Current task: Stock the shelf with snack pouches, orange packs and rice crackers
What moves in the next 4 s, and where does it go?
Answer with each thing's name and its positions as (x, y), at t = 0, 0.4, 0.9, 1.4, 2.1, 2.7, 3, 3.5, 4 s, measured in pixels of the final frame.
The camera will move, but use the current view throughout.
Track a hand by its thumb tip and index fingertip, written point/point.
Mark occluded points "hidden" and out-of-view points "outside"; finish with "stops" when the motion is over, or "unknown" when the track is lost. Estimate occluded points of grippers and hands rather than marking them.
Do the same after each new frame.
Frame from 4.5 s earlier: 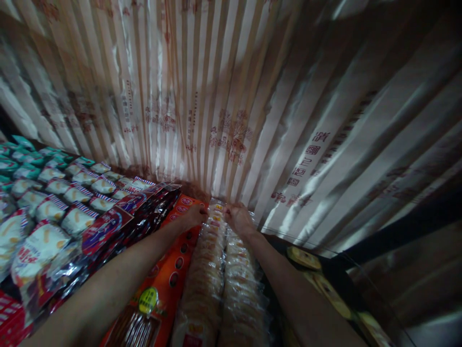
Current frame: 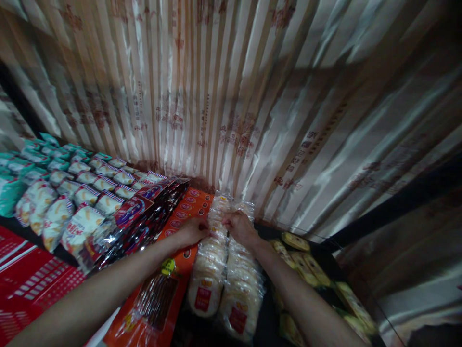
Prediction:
left hand: (209, 232)/(207, 234) (206, 226)/(207, 228) (206, 236)/(207, 235) (205, 231)/(206, 233) (204, 245)/(200, 244) (202, 239)/(202, 240) (202, 243)/(197, 249) stops
right hand: (228, 225)/(223, 229) (222, 227)/(223, 232) (223, 230)/(222, 234) (223, 231)/(222, 233) (224, 239)/(224, 244) (221, 246)/(223, 249) (222, 244)/(225, 250) (223, 245)/(223, 248) (223, 253)/(225, 258)

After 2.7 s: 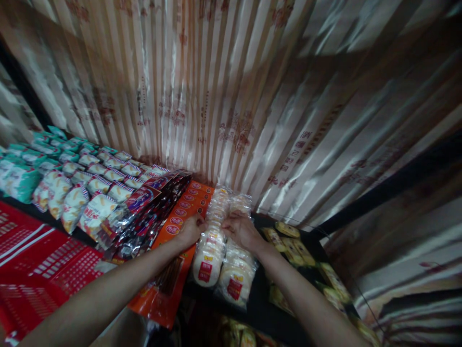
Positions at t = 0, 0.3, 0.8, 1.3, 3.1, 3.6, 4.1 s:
row of clear-wrapped rice crackers: (238, 252) (238, 252) (238, 252) (238, 252) (238, 252) (235, 240) (236, 241)
left hand: (205, 226)/(205, 227) (205, 228)/(201, 234) (203, 231)/(203, 233) (203, 231)/(202, 232) (229, 194)/(232, 196) (238, 194)/(239, 195) (236, 193)/(238, 192)
right hand: (222, 231)/(224, 234) (223, 230)/(225, 235) (224, 230)/(224, 233) (224, 237)/(226, 241) (261, 204)/(257, 203) unknown

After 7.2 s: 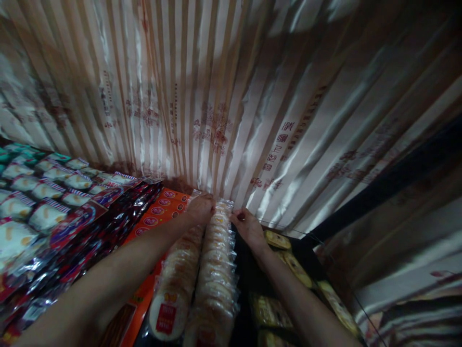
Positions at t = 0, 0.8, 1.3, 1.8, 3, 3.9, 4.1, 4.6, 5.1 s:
left hand: (212, 210)/(212, 212) (215, 214)/(213, 216) (212, 216)/(213, 217) (212, 216)/(212, 217) (206, 220)/(209, 222) (211, 234)/(211, 238) stops

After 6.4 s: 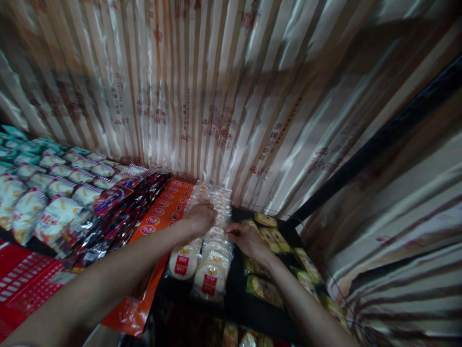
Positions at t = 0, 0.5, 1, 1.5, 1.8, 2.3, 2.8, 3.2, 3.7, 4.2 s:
left hand: (212, 221)/(212, 223) (217, 224)/(215, 226) (214, 232)/(212, 234) (214, 232)/(212, 234) (213, 232)/(210, 233) (212, 231)/(209, 233) (212, 230)/(211, 231) (214, 241)/(212, 242) stops
right hand: (228, 235)/(226, 236) (230, 231)/(227, 233) (230, 239)/(232, 245) (230, 241)/(229, 244) (230, 238)/(231, 244) (226, 252)/(230, 257) (227, 247)/(229, 255) (228, 247)/(232, 252) (217, 284)/(226, 297) (218, 277)/(225, 295)

